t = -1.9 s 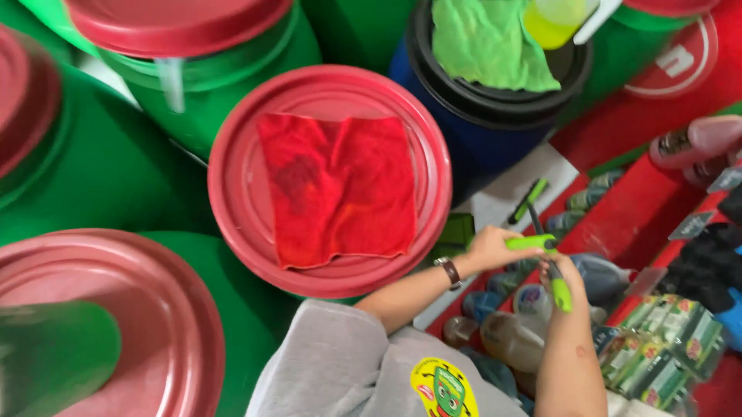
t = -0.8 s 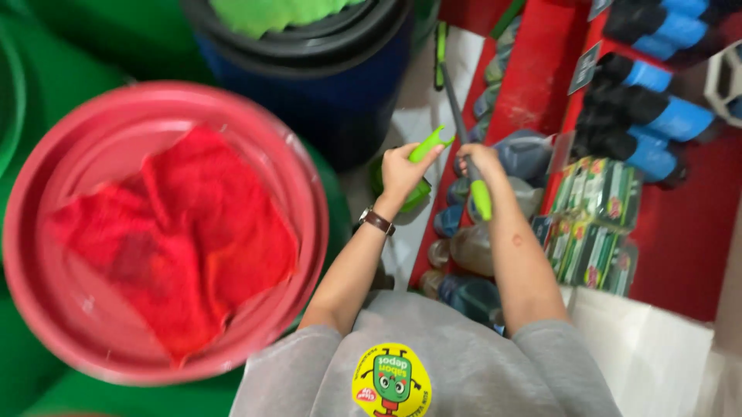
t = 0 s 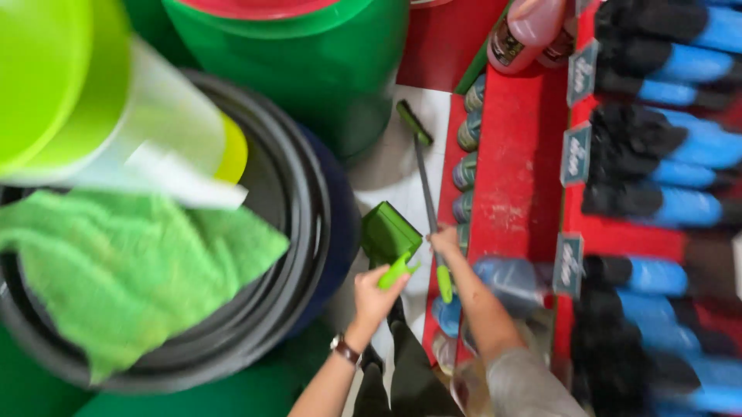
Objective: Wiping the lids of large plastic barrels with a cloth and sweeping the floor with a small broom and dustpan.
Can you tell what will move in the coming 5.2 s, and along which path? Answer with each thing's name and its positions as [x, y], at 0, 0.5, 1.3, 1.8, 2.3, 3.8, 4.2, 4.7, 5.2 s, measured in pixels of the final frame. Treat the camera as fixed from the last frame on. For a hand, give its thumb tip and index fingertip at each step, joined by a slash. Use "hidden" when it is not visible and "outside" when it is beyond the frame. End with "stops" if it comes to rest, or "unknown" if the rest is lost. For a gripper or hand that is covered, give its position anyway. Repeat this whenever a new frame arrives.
green broom with long gray handle: [425, 191] [421, 201] [436, 194] [425, 207] [405, 258] [416, 319] [397, 303] outside outside
green long-handled dustpan: [391, 235] [396, 200] [386, 227] [378, 261] [374, 314] outside outside outside outside
left hand: [409, 276]/[392, 267] [421, 260]/[409, 264] [412, 276]/[408, 277] [406, 286]/[400, 302] [388, 304]/[385, 323] outside outside outside outside
right hand: [428, 237]/[432, 228] [428, 256]/[427, 245] [447, 240]/[447, 236] [464, 279]/[467, 275] [422, 324]/[424, 313] [434, 376]/[441, 376] [408, 348]/[410, 342] outside outside

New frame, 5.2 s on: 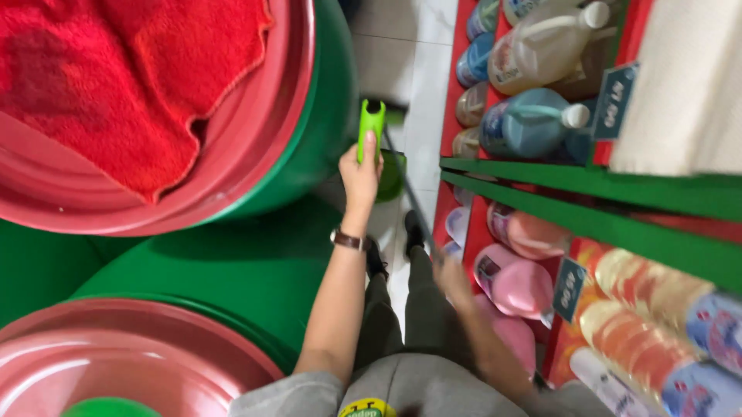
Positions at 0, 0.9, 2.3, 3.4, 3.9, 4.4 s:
green broom with long gray handle: [413, 199] [432, 183] [373, 301] [399, 305] outside [403, 332]
green long-handled dustpan: [385, 174] [372, 211] [348, 389] outside outside outside
left hand: [372, 135]/[382, 162] [387, 187]/[394, 213] [375, 397]/[376, 414] outside outside outside
right hand: [438, 255]/[439, 249] [445, 239]/[452, 227] [404, 354]/[408, 339] [410, 339]/[409, 329] outside [409, 361]/[413, 347]

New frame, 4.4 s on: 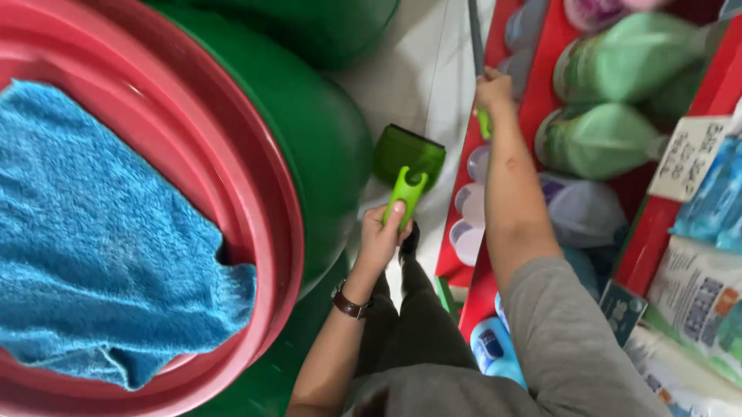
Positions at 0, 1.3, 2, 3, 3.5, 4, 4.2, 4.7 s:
green broom with long gray handle: [477, 41] [430, 296] [447, 233] [383, 336] outside [399, 374] outside [408, 361]
green long-handled dustpan: [407, 163] [344, 298] [360, 332] outside outside outside outside outside
left hand: [404, 205]/[406, 238] [384, 270]/[391, 294] [388, 319]/[390, 342] outside outside outside outside outside
right hand: [480, 86]/[483, 77] [455, 355]/[462, 337] [454, 297]/[457, 286] [402, 395]/[403, 379] outside outside outside [414, 414]/[418, 400]

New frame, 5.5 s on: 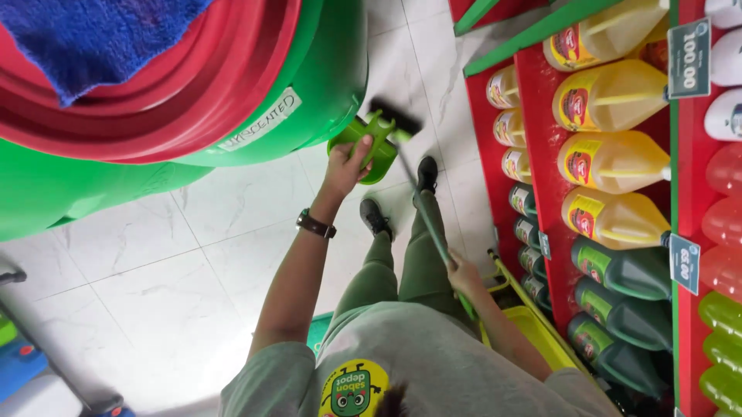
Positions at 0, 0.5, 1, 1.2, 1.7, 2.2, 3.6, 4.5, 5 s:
green broom with long gray handle: [424, 214] [443, 67] [440, 196] [456, 155] [451, 196] [494, 39] [466, 65] [429, 127] [406, 193]
green long-handled dustpan: [364, 151] [343, 167] [336, 171] [319, 181] [312, 187] [329, 168] [329, 168] [329, 168] [324, 179]
left hand: [371, 139]/[369, 172] [317, 162]/[325, 195] [295, 159]/[304, 190] [271, 187]/[280, 214] [256, 221]/[245, 208] [375, 160]/[375, 164] [332, 189]/[337, 193] [199, 219]/[227, 213] [283, 213]/[280, 230]
right hand: [453, 258]/[454, 243] [461, 140]/[462, 128] [486, 263]/[482, 248] [468, 225]/[471, 213] [469, 253]/[470, 250] [495, 55]/[489, 63] [468, 88]/[468, 88] [440, 181]/[444, 168] [405, 236]/[410, 228]

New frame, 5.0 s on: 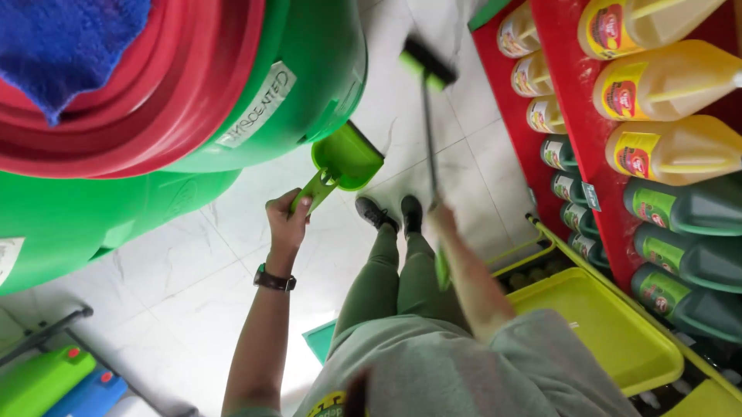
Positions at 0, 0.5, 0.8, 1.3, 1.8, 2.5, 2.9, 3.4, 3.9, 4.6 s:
green broom with long gray handle: [431, 156] [465, 175] [376, 249] [410, 234] [459, 288] [422, 296] [444, 259] [348, 267] [401, 161] [335, 258]
green long-handled dustpan: [344, 160] [347, 163] [350, 171] [342, 186] [338, 187] [330, 188] [314, 180] [300, 181] [283, 179] [275, 188]
left hand: [308, 192]/[308, 212] [321, 191]/[314, 202] [341, 177]/[335, 183] [315, 205]/[312, 211] [301, 214]/[297, 222] [290, 206]/[285, 211] [256, 200]/[252, 211] [243, 212]/[230, 230] [175, 211]/[185, 230] [194, 214]/[196, 235]
right hand: [438, 201]/[442, 193] [452, 223]/[458, 210] [378, 297]/[383, 278] [390, 266]/[386, 268] [433, 312]/[443, 307] [396, 322]/[404, 314] [411, 265]/[415, 264] [326, 317]/[336, 309] [376, 185]/[389, 180] [333, 316]/[336, 309]

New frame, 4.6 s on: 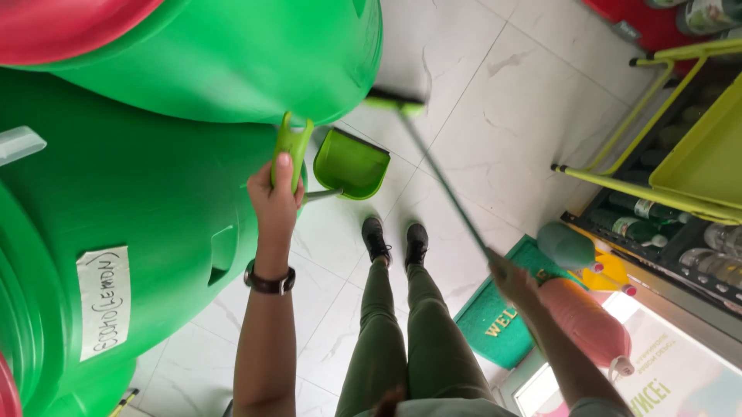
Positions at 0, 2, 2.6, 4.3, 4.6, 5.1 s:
green broom with long gray handle: [452, 197] [365, 301] [443, 301] [369, 340] [431, 266] [325, 362]
green long-handled dustpan: [349, 167] [312, 294] [351, 304] [296, 343] [282, 345] [238, 363]
left hand: [285, 153]/[298, 187] [229, 286]/[250, 300] [309, 311]/[301, 328] [254, 338]/[261, 351] [228, 366]/[239, 377] [190, 373]/[212, 378]
right hand: [489, 261]/[487, 254] [385, 355]/[389, 335] [418, 334]/[420, 331] [390, 386]/[393, 369] [432, 309]/[445, 300] [342, 403]/[353, 381]

